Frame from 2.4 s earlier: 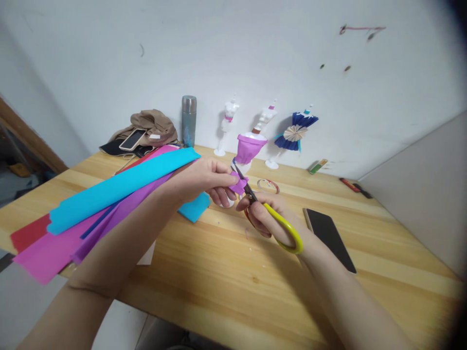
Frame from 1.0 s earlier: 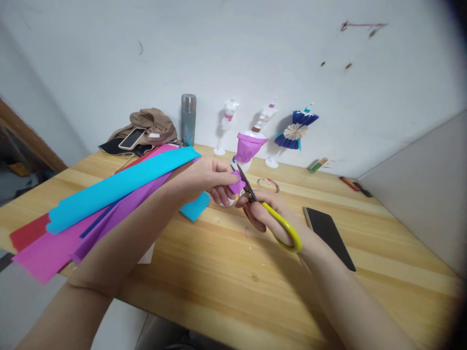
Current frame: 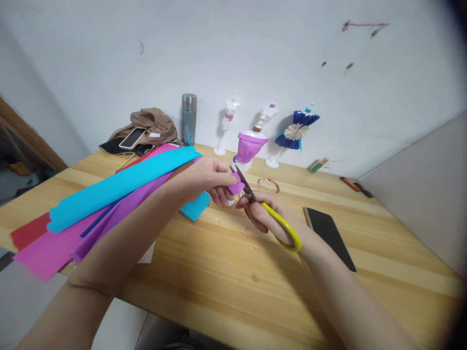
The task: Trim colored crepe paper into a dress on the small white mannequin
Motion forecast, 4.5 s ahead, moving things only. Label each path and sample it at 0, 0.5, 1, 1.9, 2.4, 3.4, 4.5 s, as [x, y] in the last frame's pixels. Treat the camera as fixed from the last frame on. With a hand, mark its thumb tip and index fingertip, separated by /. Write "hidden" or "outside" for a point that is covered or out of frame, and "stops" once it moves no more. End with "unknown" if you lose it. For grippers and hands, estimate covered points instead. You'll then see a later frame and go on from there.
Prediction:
small piece of purple crepe paper: [236, 185] [240, 182] [237, 180] [235, 180] [238, 176] [242, 176] [242, 174]
left hand: [240, 183]/[234, 193] [245, 183]/[240, 194] [245, 182]/[234, 189] [239, 180]/[233, 192] [244, 176]/[239, 186] [245, 176]/[244, 185] [245, 176]/[243, 185]
right hand: [246, 200]/[253, 217] [250, 197]/[245, 213] [250, 198]/[252, 216] [251, 200]/[246, 216] [254, 197]/[239, 211] [246, 192]/[239, 207] [249, 193]/[237, 207]

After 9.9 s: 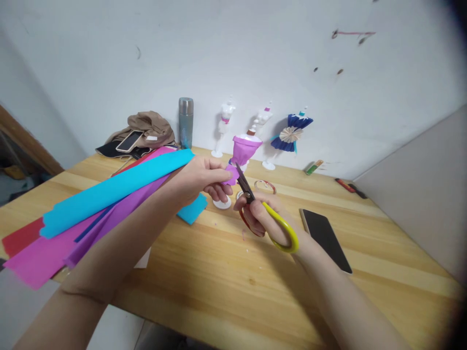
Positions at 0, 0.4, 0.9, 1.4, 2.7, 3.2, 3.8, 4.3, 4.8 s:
right hand: [245, 199]/[239, 215] [247, 198]/[241, 216] [248, 201]/[241, 217] [248, 203]/[248, 220] [247, 200]/[249, 218] [247, 203]/[243, 217] [246, 197]/[238, 214] [248, 199]/[245, 217] [246, 202]/[245, 219]

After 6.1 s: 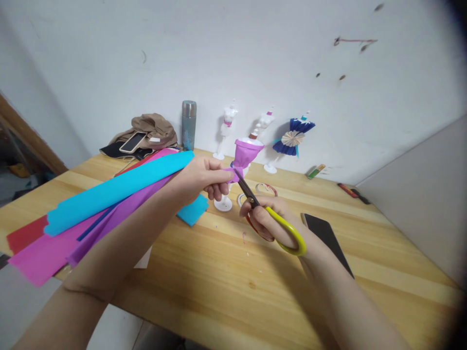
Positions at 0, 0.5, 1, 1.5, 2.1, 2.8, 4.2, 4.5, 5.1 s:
left hand: [238, 177]/[227, 187] [235, 176]/[228, 186] [234, 176]/[227, 186] [234, 178]/[227, 189] [237, 178]/[230, 188] [236, 182]/[230, 192] [243, 185]/[234, 195] stops

